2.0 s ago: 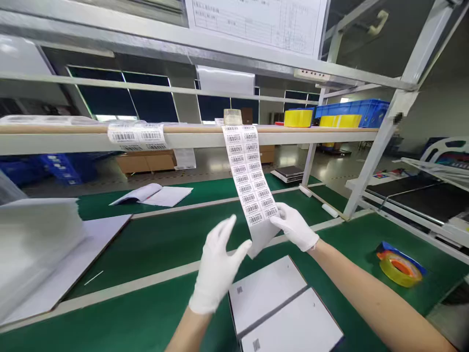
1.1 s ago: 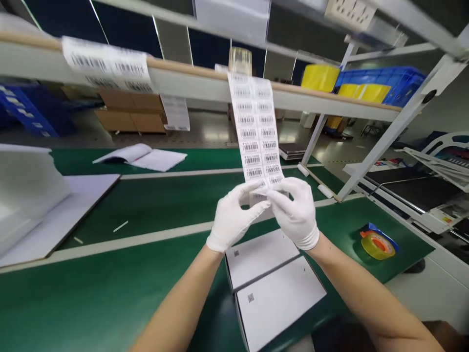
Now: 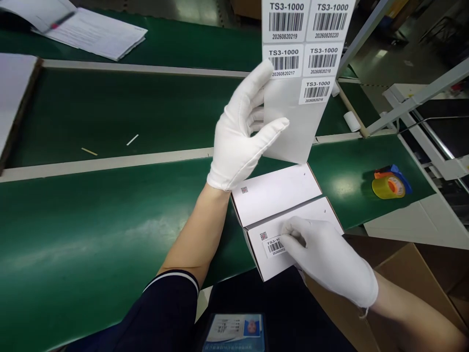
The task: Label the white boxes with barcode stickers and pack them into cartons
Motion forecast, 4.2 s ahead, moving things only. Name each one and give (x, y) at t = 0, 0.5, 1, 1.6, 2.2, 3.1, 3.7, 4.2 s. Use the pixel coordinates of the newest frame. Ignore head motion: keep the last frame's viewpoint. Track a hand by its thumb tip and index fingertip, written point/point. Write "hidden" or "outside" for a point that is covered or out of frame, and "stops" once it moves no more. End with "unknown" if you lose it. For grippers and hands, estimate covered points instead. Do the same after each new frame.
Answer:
long strip of barcode stickers: (300, 64) (300, 64) (304, 59) outside outside outside stops
barcode sticker: (317, 91) (317, 91) (317, 91) (317, 91) (322, 93) (267, 194) (257, 203) (256, 204)
left hand: (295, 121)/(288, 60) (298, 125)/(276, 63) (292, 121)/(289, 66) (293, 124)/(275, 73) (306, 89)/(315, 41) (254, 225)/(254, 180) (258, 219)/(248, 197) (258, 218)/(251, 198)
right hand: (291, 237)/(294, 249) (290, 236)/(291, 248) (253, 296)/(259, 238) (347, 124)/(362, 79) (378, 76)/(367, 57) (278, 186)/(280, 194) (269, 191)/(270, 199) (267, 193)/(267, 201)

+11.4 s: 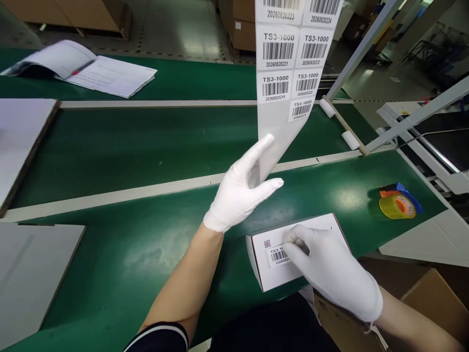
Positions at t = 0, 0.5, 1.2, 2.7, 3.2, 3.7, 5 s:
white box with QR code: (295, 252) (295, 252) (295, 252) outside outside (346, 315) (357, 325)
barcode sticker: (278, 255) (277, 255) (277, 252) outside (395, 331) (342, 301) (351, 309)
right hand: (292, 244)/(294, 258) (292, 244)/(295, 259) (254, 301)/(264, 240) outside outside/(402, 329) (344, 322)/(345, 298) (339, 287)/(339, 292)

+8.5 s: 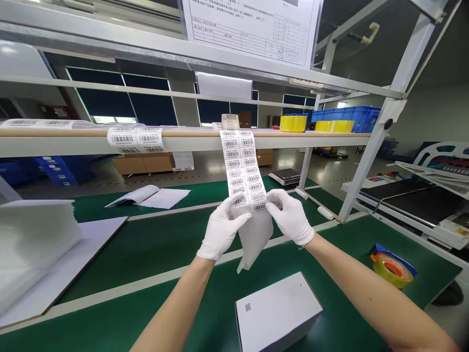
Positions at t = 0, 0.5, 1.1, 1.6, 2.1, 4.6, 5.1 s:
white box with QR code: (278, 313) (278, 313) (283, 319) (283, 316) (284, 317) outside outside
long strip of barcode stickers: (245, 191) (242, 182) (234, 187) (234, 187) (234, 187) hidden hidden
barcode sticker: (259, 206) (265, 218) (269, 324) (265, 328) (266, 329) outside outside
left hand: (253, 212)/(243, 191) (252, 220)/(242, 200) outside/(249, 309) stops
right hand: (268, 203)/(265, 198) (279, 220)/(273, 220) (279, 308)/(283, 319) (277, 312)/(278, 324) (279, 313)/(279, 327) outside outside

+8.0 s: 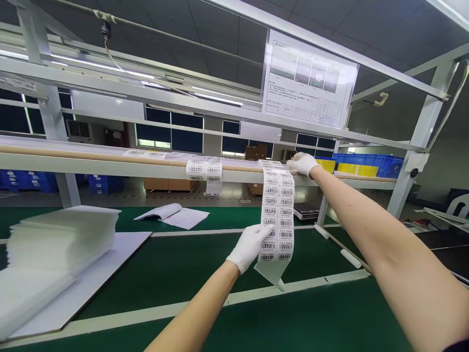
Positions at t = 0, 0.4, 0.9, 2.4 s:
long strip of barcode stickers: (277, 223) (293, 239) (291, 264) (276, 228)
clear tape roll: (292, 163) (328, 165) stops
left hand: (276, 225)/(280, 228) (289, 222)/(296, 223) (286, 187)/(275, 167) (292, 285)/(284, 268)
right hand: (287, 161)/(291, 159) (293, 205)/(289, 204) (300, 263)/(295, 257) (310, 255)/(293, 251)

